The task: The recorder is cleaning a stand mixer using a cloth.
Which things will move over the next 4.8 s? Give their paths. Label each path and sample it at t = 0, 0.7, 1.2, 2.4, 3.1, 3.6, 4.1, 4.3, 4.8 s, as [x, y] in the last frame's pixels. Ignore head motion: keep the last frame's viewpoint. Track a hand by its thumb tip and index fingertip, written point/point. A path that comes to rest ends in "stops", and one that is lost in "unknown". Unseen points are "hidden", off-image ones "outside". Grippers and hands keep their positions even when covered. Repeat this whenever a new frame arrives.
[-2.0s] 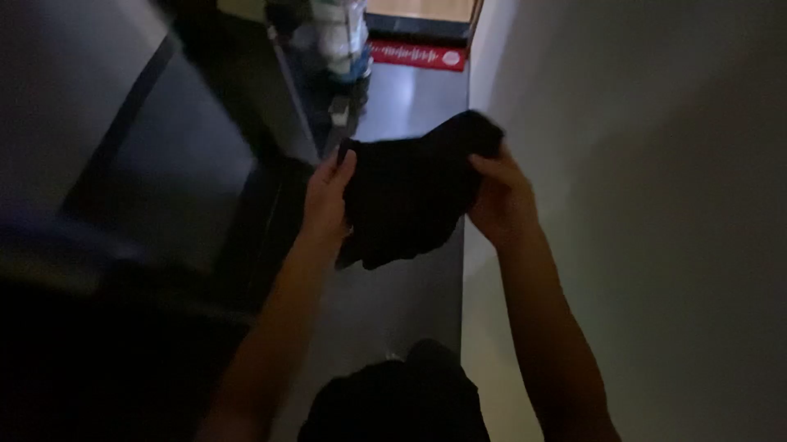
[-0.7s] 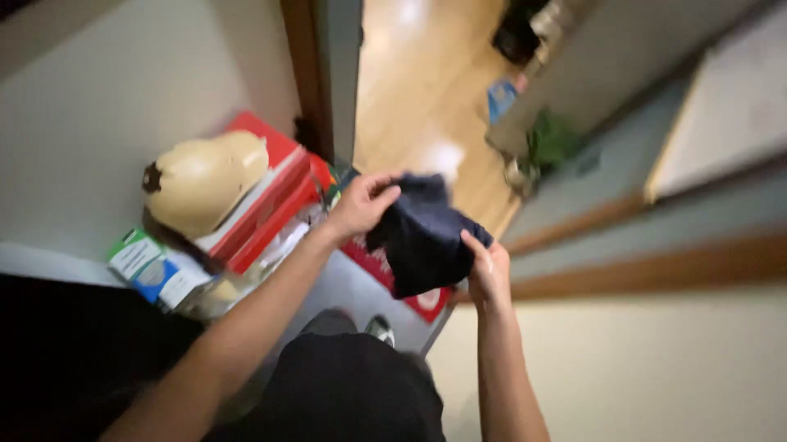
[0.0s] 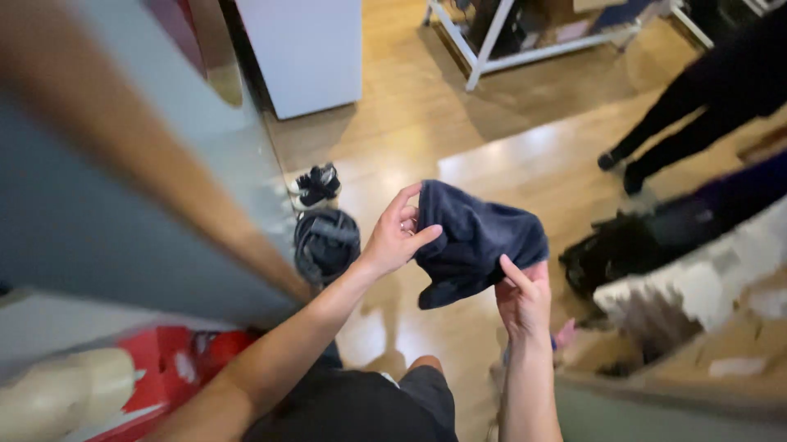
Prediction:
dark navy cloth: [473, 242] [491, 76] outside outside outside outside outside hidden hidden
left hand: [437, 229]/[426, 187] [495, 19]/[486, 2] outside outside outside outside outside outside outside
right hand: [504, 256]/[517, 229] [546, 30]/[535, 27] outside outside outside outside outside outside outside

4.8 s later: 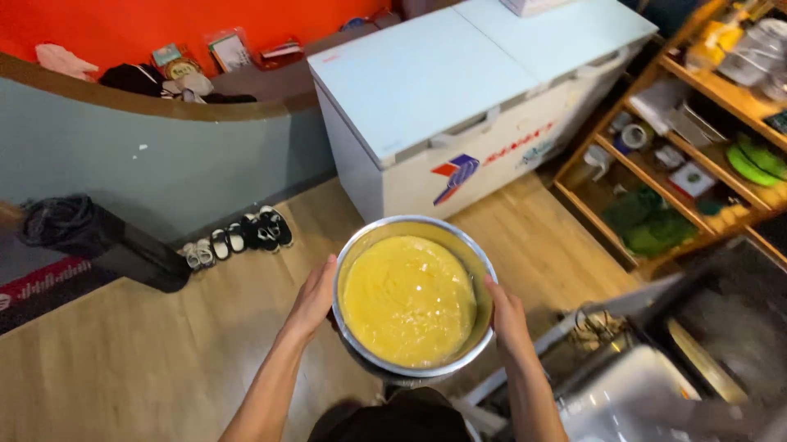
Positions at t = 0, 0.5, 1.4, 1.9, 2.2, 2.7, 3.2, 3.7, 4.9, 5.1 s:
stacked metal bowls with yellow batter: [413, 298] [400, 123] [398, 55] [395, 43] [397, 43] [395, 42] [395, 44] [387, 58] [383, 52] [392, 49]
left hand: [331, 257]/[351, 268] [337, 90]/[348, 109] [348, 43]/[351, 66] [354, 30]/[346, 49] [351, 34]/[348, 50] [350, 38]/[349, 51] [351, 32]/[349, 45] [342, 43]/[338, 57] [356, 58]/[347, 64] [354, 72]/[351, 81]
right hand: [489, 281]/[476, 296] [447, 108]/[446, 125] [430, 31]/[430, 48] [423, 28]/[433, 38] [426, 27]/[434, 34] [428, 27]/[434, 29] [431, 39]/[437, 42] [422, 43]/[430, 52] [420, 36]/[436, 50] [453, 63]/[454, 82]

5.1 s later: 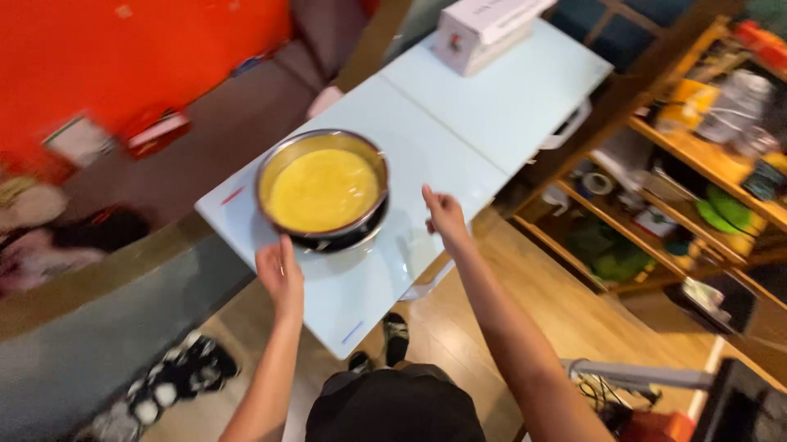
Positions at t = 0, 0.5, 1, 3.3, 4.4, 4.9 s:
left hand: [286, 243]/[283, 252] [492, 282]/[488, 267] [620, 359]/[615, 359] unknown
right hand: [426, 188]/[428, 202] [604, 290]/[593, 300] [677, 380]/[669, 384] outside outside outside

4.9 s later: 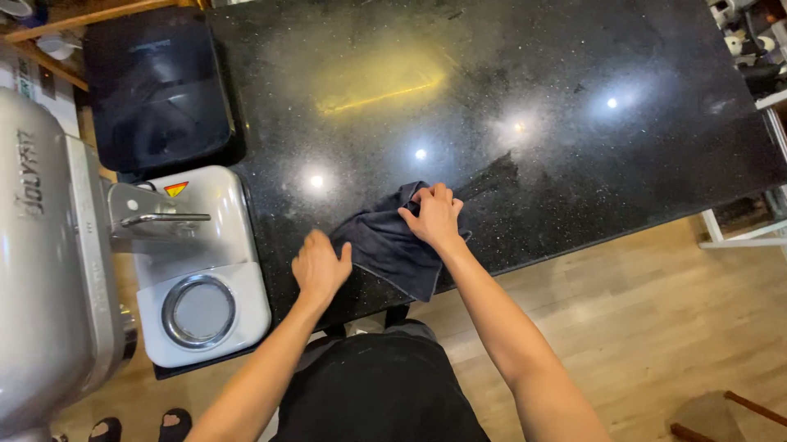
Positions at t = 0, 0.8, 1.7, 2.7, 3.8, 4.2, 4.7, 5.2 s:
dark navy cloth: [391, 243] [367, 178] [360, 196] [349, 221] [183, 388] outside outside outside
left hand: [347, 242]/[325, 240] [292, 184]/[284, 184] [322, 220]/[320, 231] [259, 201]/[250, 206] [182, 416]/[195, 404] outside outside outside
right hand: [401, 211]/[417, 200] [443, 127]/[446, 137] [429, 173]/[429, 177] [435, 157]/[435, 155] [323, 305]/[353, 290] outside outside outside

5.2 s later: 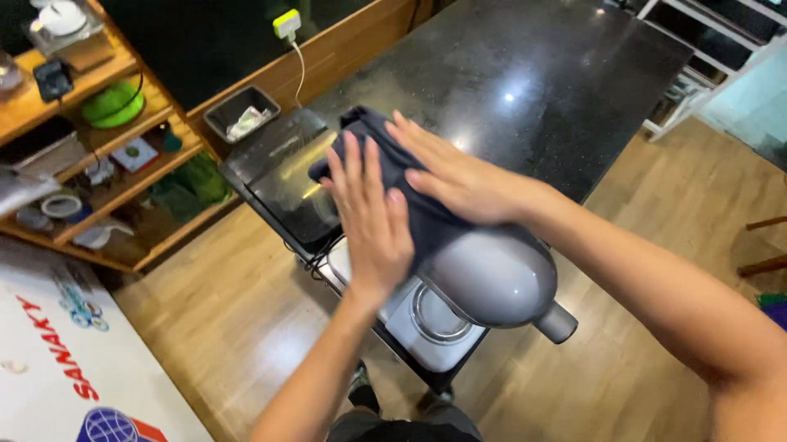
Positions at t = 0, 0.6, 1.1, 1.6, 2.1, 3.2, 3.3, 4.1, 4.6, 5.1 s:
dark navy cloth: [400, 190] [448, 242] [401, 191] [480, 253] [503, 283] [467, 244] [445, 221] [455, 233] [374, 146] [467, 231]
left hand: [394, 188]/[367, 139] [436, 207]/[433, 164] [368, 163]/[364, 127] [500, 301]/[502, 251] [548, 297]/[570, 263] [440, 250]/[456, 202] [409, 221]/[414, 170] [480, 286]/[408, 250] [352, 134]/[315, 120] [479, 260]/[410, 234]
right hand: [413, 177]/[396, 125] [488, 241]/[469, 184] [420, 185]/[424, 137] [513, 329]/[568, 272] [541, 328]/[547, 325] [470, 233]/[457, 162] [436, 212]/[425, 137] [498, 235]/[496, 174] [379, 118]/[346, 101] [500, 232]/[467, 170]

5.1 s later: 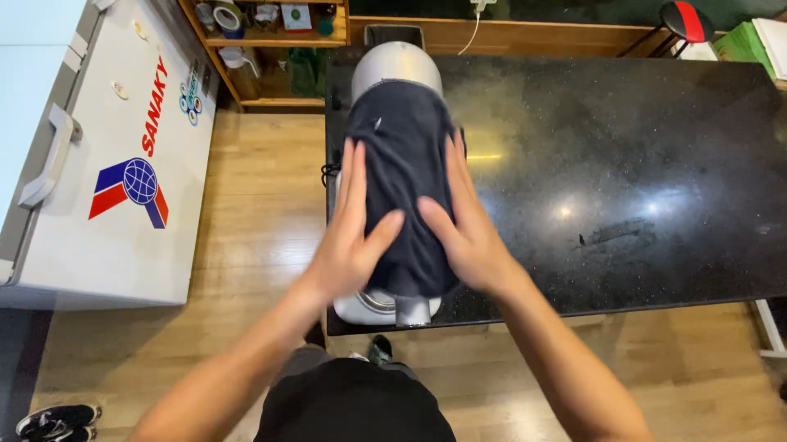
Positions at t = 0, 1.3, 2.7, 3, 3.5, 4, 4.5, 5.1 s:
dark navy cloth: [403, 184] [406, 120] [422, 191] [418, 204] [403, 150] [422, 194] [405, 217] [399, 219]
left hand: [392, 212]/[356, 148] [389, 123]/[367, 74] [428, 245]/[444, 177] [421, 227]/[438, 161] [427, 144]/[444, 104] [426, 201]/[445, 156] [388, 272]/[392, 213] [396, 285]/[373, 227]
right hand: [426, 204]/[449, 139] [427, 129]/[446, 80] [454, 276]/[453, 228] [442, 252]/[434, 210] [433, 115]/[420, 80] [457, 258]/[449, 220] [431, 234]/[424, 182] [429, 261]/[432, 231]

